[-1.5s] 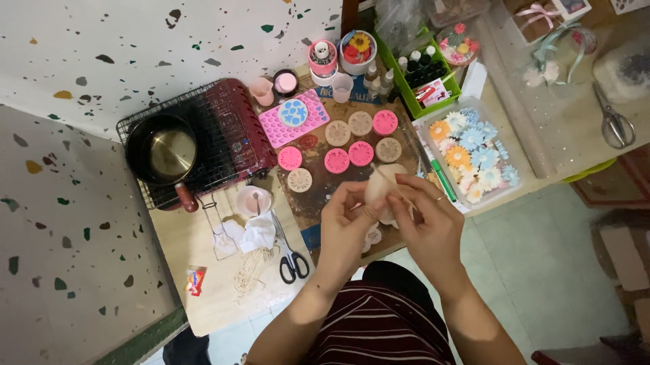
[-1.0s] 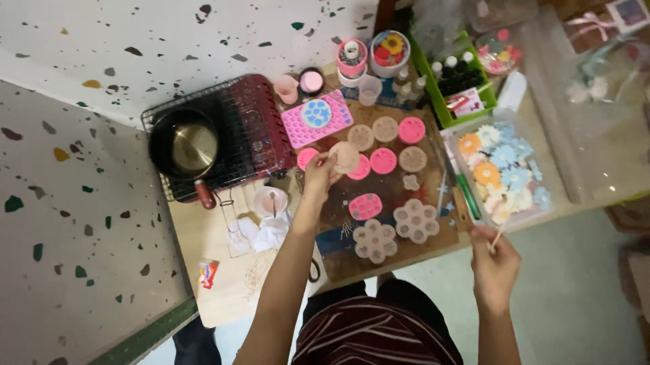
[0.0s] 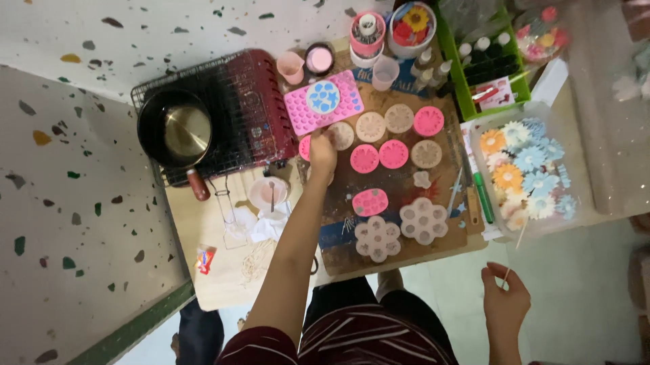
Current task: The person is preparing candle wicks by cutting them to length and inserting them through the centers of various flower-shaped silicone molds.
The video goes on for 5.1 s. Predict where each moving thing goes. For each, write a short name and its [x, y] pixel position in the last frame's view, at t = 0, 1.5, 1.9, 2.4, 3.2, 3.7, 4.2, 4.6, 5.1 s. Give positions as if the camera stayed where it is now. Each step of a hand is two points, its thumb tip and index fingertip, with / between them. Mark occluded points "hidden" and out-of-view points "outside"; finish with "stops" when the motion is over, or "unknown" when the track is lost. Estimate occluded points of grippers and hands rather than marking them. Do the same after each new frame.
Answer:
thin wooden skewer: [514, 253] [430, 197] [465, 221] [457, 204] [423, 233] [423, 235] [416, 231] [425, 225] [430, 240]
round pink silicone mold: [365, 158] [365, 158] [365, 152] [372, 162] [393, 226] [399, 228] [403, 230] [403, 234] [402, 242]
left hand: [332, 140]/[334, 133] [382, 205]/[381, 198] [366, 162]/[355, 157] [365, 171]/[359, 165] [372, 232]/[374, 213] [381, 239]/[379, 216] [386, 246]/[386, 224] stops
right hand: [486, 270]/[490, 267] [405, 220]/[403, 223] [439, 239]/[437, 236] [428, 230]/[430, 228] [412, 250]/[422, 240] [415, 250]/[424, 243] [411, 250]/[424, 244] [414, 253]/[424, 243] [409, 259]/[412, 253]

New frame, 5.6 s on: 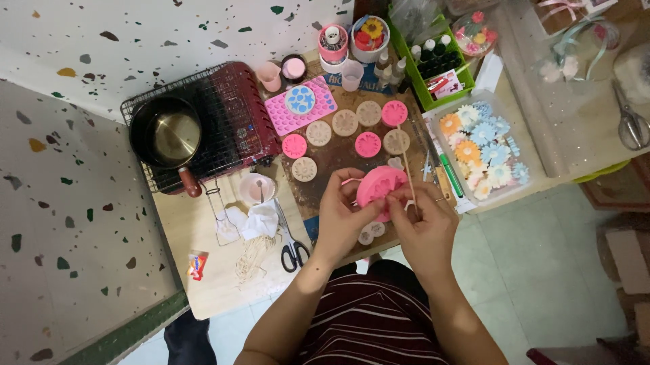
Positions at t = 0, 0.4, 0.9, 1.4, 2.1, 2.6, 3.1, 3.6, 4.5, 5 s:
thin wooden skewer: [407, 170] [463, 212] [499, 194] [503, 198] [480, 218] [501, 202] [400, 181] [430, 178] [420, 193] [400, 203]
round pink silicone mold: [383, 193] [387, 195] [398, 211] [397, 211] [393, 207] [396, 207] [390, 196] [353, 172] [334, 153] [332, 153]
left hand: [379, 203]/[364, 175] [382, 197]/[364, 174] [393, 214]/[378, 179] [392, 216]/[377, 180] [384, 214]/[366, 182] [385, 212]/[371, 182] [376, 196]/[373, 186] [341, 175]/[342, 171] [327, 156]/[322, 152] [334, 207]/[328, 203]
right hand: [392, 199]/[395, 195] [441, 201]/[422, 192] [443, 201]/[444, 198] [438, 202]/[445, 200] [417, 205]/[419, 205] [433, 202]/[436, 200] [389, 201]/[397, 196] [412, 200]/[414, 199] [417, 212]/[420, 212] [395, 222]/[397, 224]

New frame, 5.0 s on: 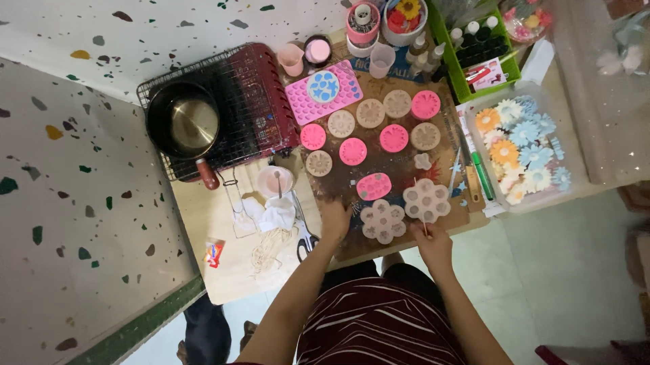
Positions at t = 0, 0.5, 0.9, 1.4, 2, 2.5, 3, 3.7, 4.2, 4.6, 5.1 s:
thin wooden skewer: [420, 207] [405, 196] [386, 176] [453, 174] [459, 155] [421, 175] [429, 195] [410, 197] [401, 175] [389, 180] [503, 176]
round beige silicone mold: [370, 114] [370, 114] [370, 114] [372, 109] [379, 120] [426, 171] [425, 189] [423, 190] [412, 180] [399, 179] [368, 119]
left hand: [350, 204]/[344, 199] [357, 200]/[350, 205] [380, 189]/[381, 197] [366, 108]/[359, 95] [378, 123]/[370, 112] [405, 175]/[404, 161] [413, 199]/[409, 179] [415, 205]/[411, 187] [410, 191]/[400, 177] [399, 188]/[392, 176] [363, 113]/[360, 107]
right hand: [414, 226]/[416, 227] [399, 221]/[397, 220] [385, 200]/[388, 192] [440, 198]/[442, 193] [442, 180]/[444, 176] [437, 193]/[448, 180] [441, 207]/[451, 199] [429, 209]/[439, 195] [417, 193]/[423, 177] [405, 188]/[408, 175] [489, 181]/[489, 177]

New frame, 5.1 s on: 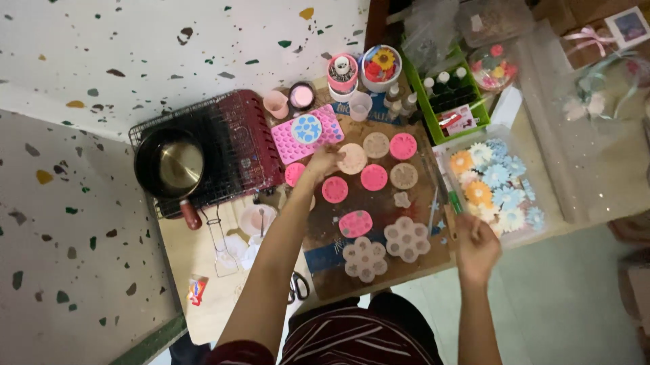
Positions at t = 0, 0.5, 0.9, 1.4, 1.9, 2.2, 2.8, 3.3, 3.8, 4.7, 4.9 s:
thin wooden skewer: [475, 215] [486, 245] [488, 248] [486, 258] [463, 250] [442, 248] [378, 222] [436, 205] [459, 215] [414, 187] [413, 196]
round beige silicone mold: [376, 145] [376, 145] [376, 145] [376, 145] [376, 145] [376, 145] [376, 145] [376, 145] [378, 132] [406, 188] [407, 198]
left hand: [345, 153]/[344, 148] [343, 147]/[341, 143] [341, 154]/[340, 150] [346, 151]/[343, 148] [328, 235]/[325, 232] [339, 246]/[332, 243] [357, 240]/[361, 243] [372, 153]/[370, 148] [372, 135]/[372, 120] [396, 195]/[400, 183] [397, 207]/[401, 193]
right hand: [463, 220]/[463, 216] [468, 255]/[472, 255] [469, 260]/[474, 259] [468, 270]/[473, 269] [453, 260]/[451, 271] [433, 264]/[432, 273] [366, 247]/[363, 241] [416, 222]/[415, 221] [437, 229]/[439, 225] [423, 202]/[428, 195] [422, 212]/[425, 204]

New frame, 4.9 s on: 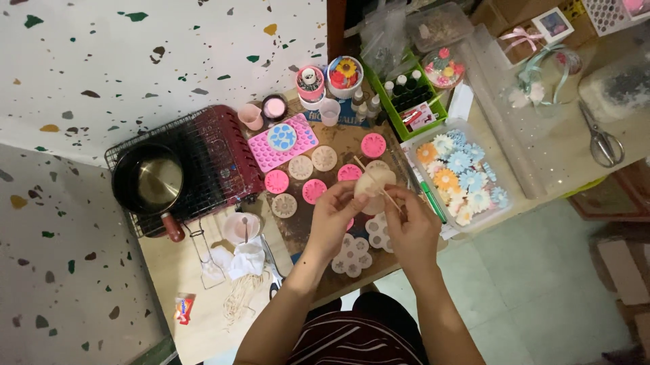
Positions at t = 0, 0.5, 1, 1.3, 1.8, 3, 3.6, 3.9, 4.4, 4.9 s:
thin wooden skewer: [378, 185] [380, 189] [383, 187] [379, 182] hidden [435, 226] [399, 237] [406, 242] [361, 238] [307, 230]
round beige silicone mold: [374, 190] [380, 194] [381, 195] [377, 192] [366, 169] [345, 142] stops
left hand: [364, 197]/[367, 185] [376, 210]/[375, 196] [375, 210]/[376, 199] [373, 207]/[371, 198] [353, 168]/[357, 162] [325, 153]/[322, 155] [321, 246]/[323, 238] [313, 254]/[317, 244] [305, 242]/[304, 242] [306, 249]/[302, 247]
right hand: [387, 199]/[390, 191] [389, 207]/[393, 200] [390, 208]/[391, 202] [386, 204]/[385, 199] [383, 178]/[386, 173] [441, 237]/[440, 243] [391, 256]/[396, 255] [395, 263]/[401, 263] [352, 259]/[351, 258] [309, 247]/[311, 243]

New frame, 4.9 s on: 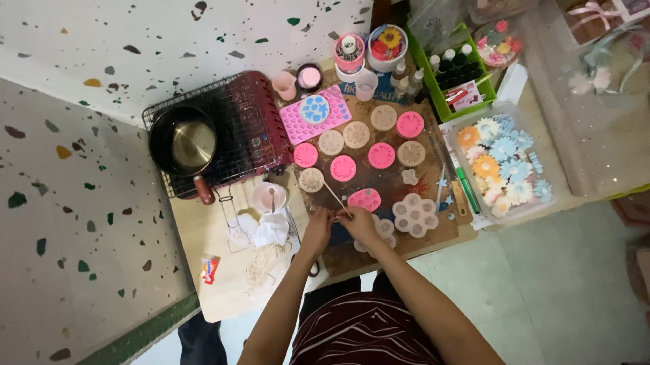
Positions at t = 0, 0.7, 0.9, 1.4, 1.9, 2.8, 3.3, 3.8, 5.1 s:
thin wooden skewer: [337, 199] [433, 191] [448, 186] [423, 155] [423, 170] [396, 179] [413, 176] [416, 178] [437, 217]
round pink silicone mold: [381, 155] [381, 155] [390, 144] [413, 158] [413, 174] [410, 183] [409, 183] [402, 178] [384, 157]
left hand: [334, 216]/[331, 214] [379, 151]/[373, 142] [386, 145]/[380, 134] [401, 165]/[399, 154] [400, 181]/[400, 166] [405, 193]/[402, 180] [402, 194]/[401, 177] [392, 183]/[390, 173] [337, 219]/[337, 213]
right hand: [337, 216]/[339, 212] [415, 212]/[416, 207] [427, 206]/[429, 204] [428, 167]/[433, 159] [429, 181]/[433, 172] [417, 192]/[422, 185] [419, 191]/[424, 179] [412, 188]/[422, 173] [428, 236]/[433, 234]

